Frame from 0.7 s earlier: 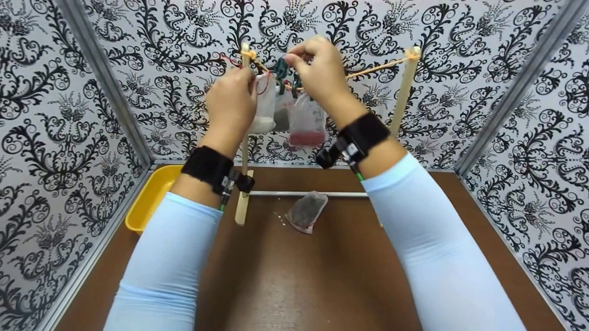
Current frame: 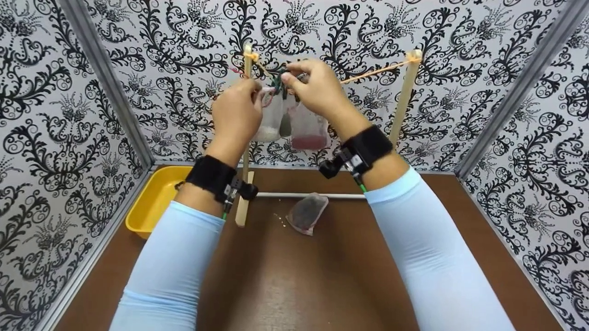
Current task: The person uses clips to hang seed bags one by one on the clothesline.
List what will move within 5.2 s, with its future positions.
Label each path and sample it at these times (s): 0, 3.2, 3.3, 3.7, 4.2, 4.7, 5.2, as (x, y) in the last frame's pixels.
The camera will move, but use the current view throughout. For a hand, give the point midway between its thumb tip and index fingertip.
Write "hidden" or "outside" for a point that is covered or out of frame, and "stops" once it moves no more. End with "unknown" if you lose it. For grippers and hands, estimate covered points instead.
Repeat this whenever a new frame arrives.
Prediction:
mesh bag of white seeds: (269, 116) (276, 126) stops
dark green clip: hidden hidden hidden (212, 168) (290, 187) (310, 197) (327, 199)
right hand: (286, 75) (387, 220) (387, 220) (386, 220) (388, 219) (366, 196) (332, 194)

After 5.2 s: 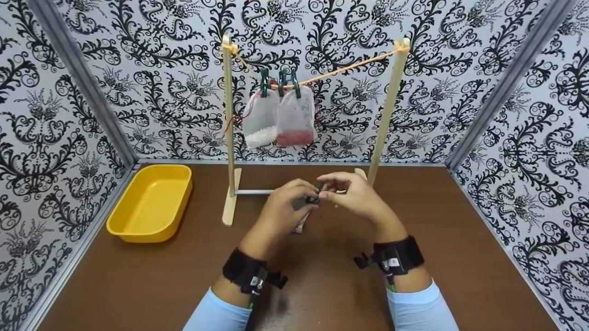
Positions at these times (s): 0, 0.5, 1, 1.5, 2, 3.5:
dark green clip: (315, 196) (329, 186) (337, 183) (336, 185) (340, 182) (317, 73)
mesh bag of dark seeds: (301, 222) (301, 222) (304, 218) (302, 232) (315, 220) (313, 111)
left hand: (320, 204) (312, 202) (297, 215) (303, 217) (311, 204) (309, 90)
right hand: (321, 191) (338, 186) (347, 182) (346, 184) (349, 182) (324, 65)

